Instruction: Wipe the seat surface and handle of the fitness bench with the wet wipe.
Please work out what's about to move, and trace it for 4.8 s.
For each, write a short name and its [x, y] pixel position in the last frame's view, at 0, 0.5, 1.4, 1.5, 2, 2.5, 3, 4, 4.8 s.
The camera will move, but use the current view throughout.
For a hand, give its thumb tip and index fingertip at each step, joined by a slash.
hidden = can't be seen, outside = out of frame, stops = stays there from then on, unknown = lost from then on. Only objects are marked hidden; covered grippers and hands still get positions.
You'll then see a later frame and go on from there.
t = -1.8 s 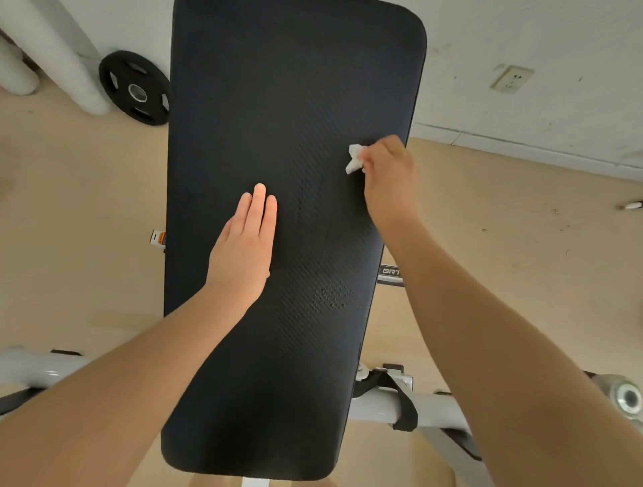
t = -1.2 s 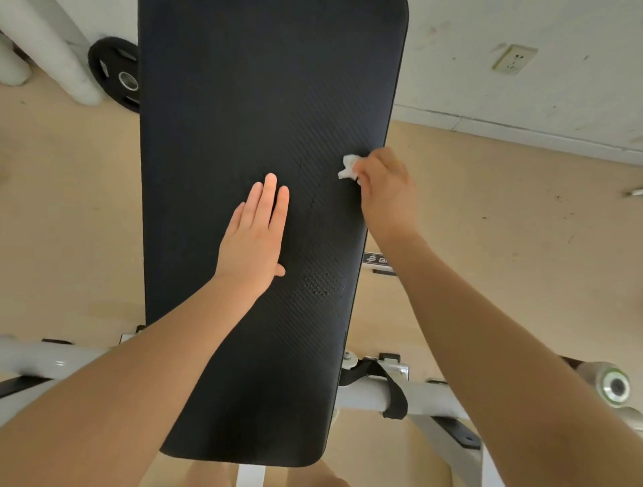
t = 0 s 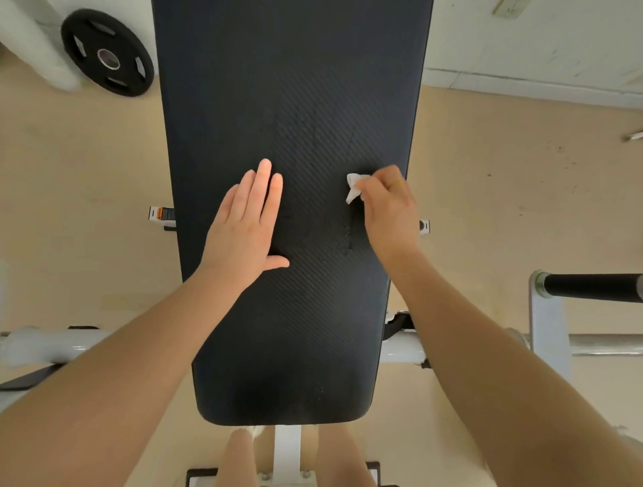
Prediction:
white wet wipe: [355, 186] [330, 177] [288, 264] [285, 221] [269, 261] [243, 262] [227, 225] [184, 171] [221, 266]
left hand: [285, 263]/[273, 172] [292, 257]/[277, 171] [236, 276]/[218, 189] [237, 272]/[218, 188] [236, 280]/[219, 193] [225, 268]/[212, 191] [186, 234]/[170, 174] [158, 212]/[160, 168] [186, 248]/[185, 186]
right hand: [350, 196]/[355, 210] [335, 179]/[343, 190] [301, 276]/[293, 273] [301, 227]/[293, 230] [285, 264]/[275, 264] [260, 281]/[245, 267] [247, 242]/[235, 232] [203, 180]/[189, 167] [238, 289]/[229, 277]

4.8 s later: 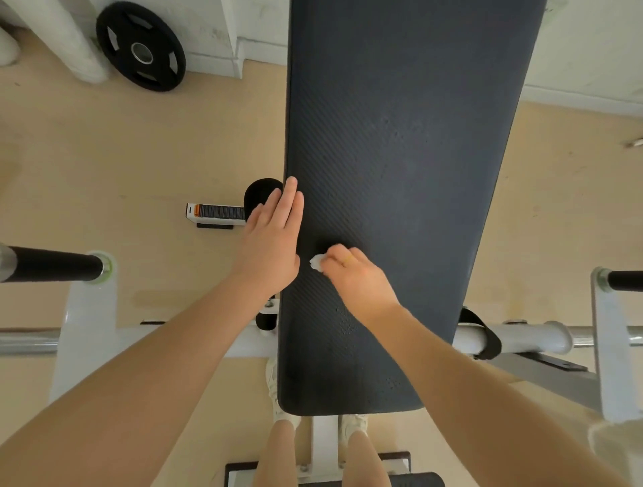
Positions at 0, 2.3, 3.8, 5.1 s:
white wet wipe: [318, 262] [367, 283] [464, 245] [374, 343]
left hand: [292, 245]/[297, 186] [338, 277]/[345, 214] [388, 306]/[391, 235] [331, 358]/[316, 285]
right hand: [333, 284]/[328, 273] [382, 298]/[370, 281] [464, 259]/[459, 269] [385, 358]/[376, 341]

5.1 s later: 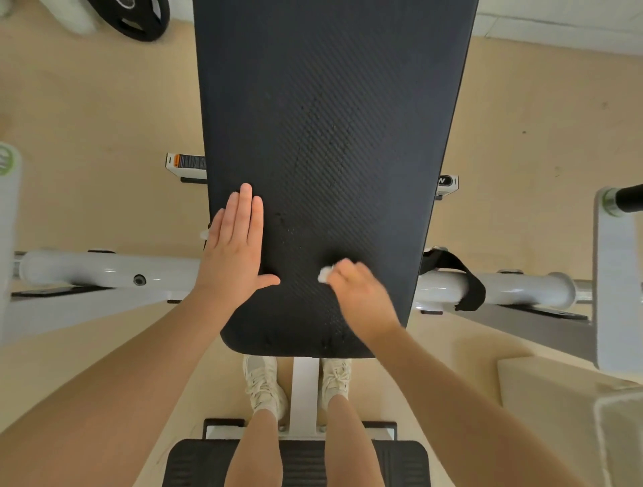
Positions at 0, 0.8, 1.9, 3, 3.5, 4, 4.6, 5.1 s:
white wet wipe: [325, 274] [298, 234] [253, 207] [213, 232] [233, 311] [260, 195] [268, 256] [300, 312]
left hand: [274, 287]/[251, 198] [264, 290]/[255, 199] [209, 253]/[201, 204] [173, 242]/[201, 219] [171, 246]/[200, 224] [225, 252]/[215, 201] [225, 210]/[257, 213] [290, 292]/[287, 292]
right hand: [338, 292]/[326, 271] [312, 256]/[302, 243] [270, 226]/[257, 221] [233, 248]/[222, 242] [259, 333]/[236, 316] [274, 214]/[260, 199] [272, 246]/[266, 228] [308, 301]/[308, 296]

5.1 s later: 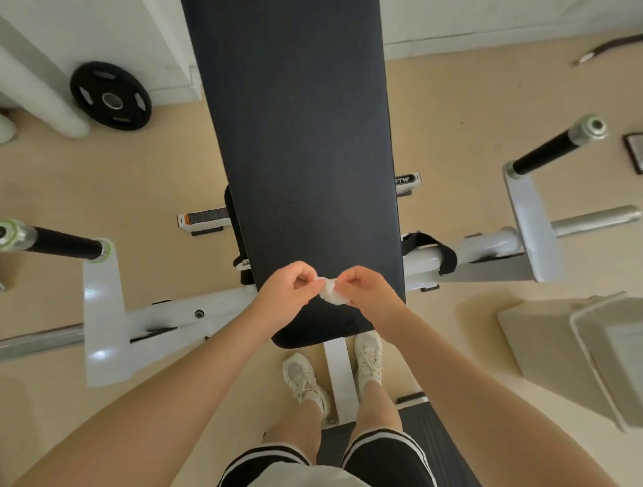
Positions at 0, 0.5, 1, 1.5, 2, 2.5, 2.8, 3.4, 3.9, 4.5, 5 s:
white wet wipe: [331, 290] [347, 304] [294, 271] [349, 252] [394, 252] [380, 279] [372, 280] [355, 283] [332, 284] [303, 302] [317, 298]
left hand: [323, 278]/[320, 279] [342, 319]/[342, 315] [285, 311]/[256, 276] [308, 321]/[280, 277] [313, 323]/[303, 269] [314, 321]/[308, 269] [314, 320]/[308, 270] [317, 320]/[310, 268] [316, 322]/[311, 267] [310, 314]/[305, 267] [279, 331]/[279, 301]
right hand: [334, 284]/[332, 281] [346, 294]/[338, 300] [291, 291]/[279, 284] [351, 275]/[338, 257] [378, 285]/[383, 259] [387, 292]/[386, 267] [380, 303]/[362, 278] [357, 294]/[353, 287] [334, 294]/[332, 291] [308, 300]/[301, 299] [292, 327]/[284, 322]

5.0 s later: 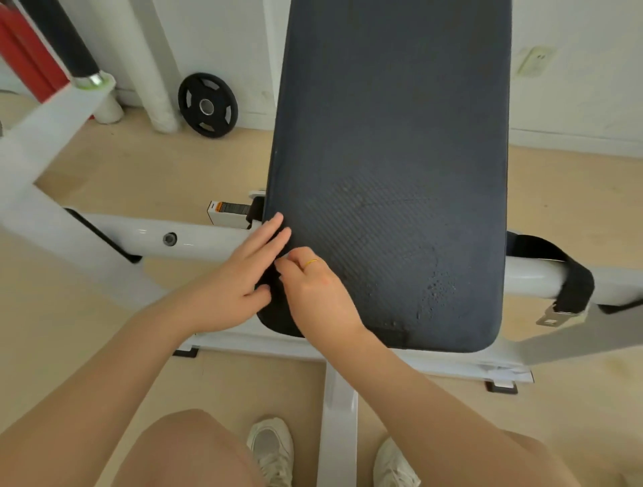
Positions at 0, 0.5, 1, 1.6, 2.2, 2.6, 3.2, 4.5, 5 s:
white wet wipe: [350, 251] [374, 252] [388, 274] [309, 306] [266, 305] [469, 315] [408, 378] [386, 378] [347, 385]
left hand: [271, 286]/[290, 225] [349, 349]/[342, 245] [351, 334]/[344, 241] [274, 297]/[292, 245] [247, 299]/[248, 256] [295, 309]/[295, 264] [416, 394]/[410, 363] [361, 380]/[366, 388] [326, 329]/[366, 343]
right hand: [293, 299]/[284, 278] [376, 268]/[364, 260] [391, 307]/[387, 290] [317, 337]/[305, 319] [275, 343]/[263, 324] [466, 324]/[457, 328] [420, 392]/[411, 373] [408, 347]/[389, 355] [346, 446]/[350, 390]

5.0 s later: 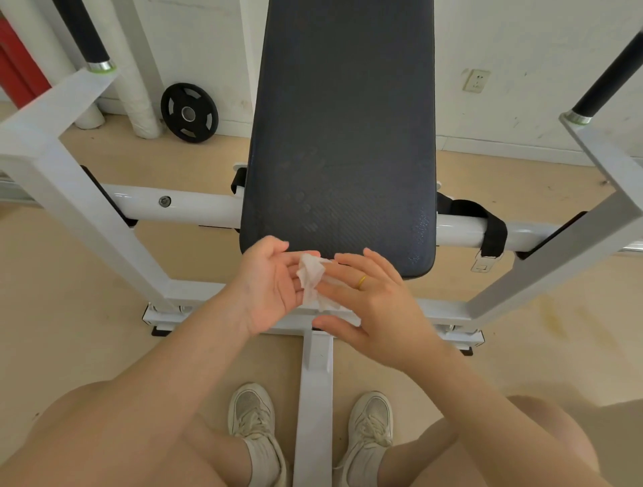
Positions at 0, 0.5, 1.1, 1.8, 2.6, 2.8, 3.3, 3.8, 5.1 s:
white wet wipe: [313, 278] [314, 239] [310, 126] [289, 232] [324, 170] [258, 211] [311, 234] [471, 260] outside
left hand: [297, 242]/[327, 252] [305, 221]/[307, 183] [240, 177]/[270, 180] [218, 195]/[250, 201] [226, 208]/[247, 207] [216, 216]/[240, 212] [239, 216]/[237, 202] [305, 210]/[295, 189] outside
right hand: [311, 306]/[316, 285] [309, 236]/[304, 215] [326, 143]/[301, 125] [306, 248]/[262, 236] [335, 185]/[318, 171] [275, 243]/[254, 220] [338, 255]/[318, 238] [489, 278]/[477, 238] outside

